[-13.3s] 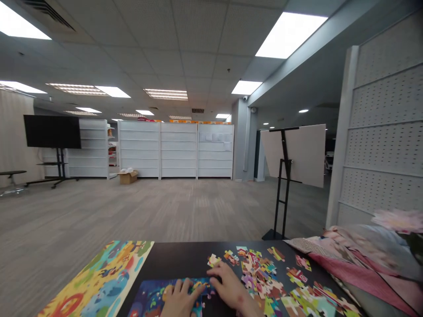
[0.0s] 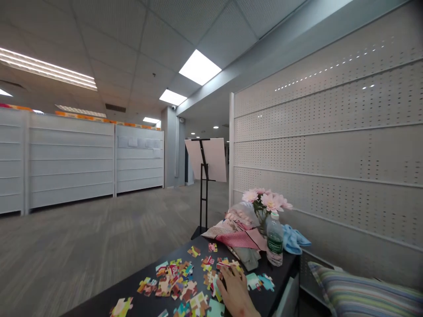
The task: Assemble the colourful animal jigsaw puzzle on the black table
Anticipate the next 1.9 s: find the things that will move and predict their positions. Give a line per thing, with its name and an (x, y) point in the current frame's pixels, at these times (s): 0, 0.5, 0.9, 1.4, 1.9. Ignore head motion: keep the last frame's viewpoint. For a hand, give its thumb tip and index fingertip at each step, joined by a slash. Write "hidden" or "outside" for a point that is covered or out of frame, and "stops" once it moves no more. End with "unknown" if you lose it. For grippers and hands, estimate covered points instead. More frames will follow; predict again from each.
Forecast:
right hand: (218, 281)/(217, 269) (235, 272)/(230, 261) (210, 269)/(207, 266) outside outside

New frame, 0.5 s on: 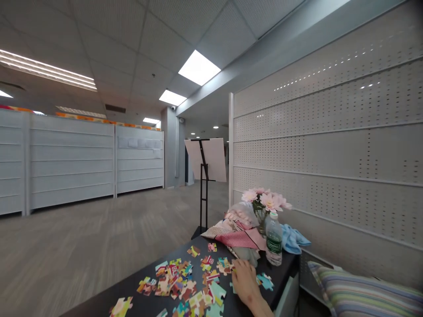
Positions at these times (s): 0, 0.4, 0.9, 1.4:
right hand: (234, 272)/(229, 261) (209, 269)/(206, 266) outside outside

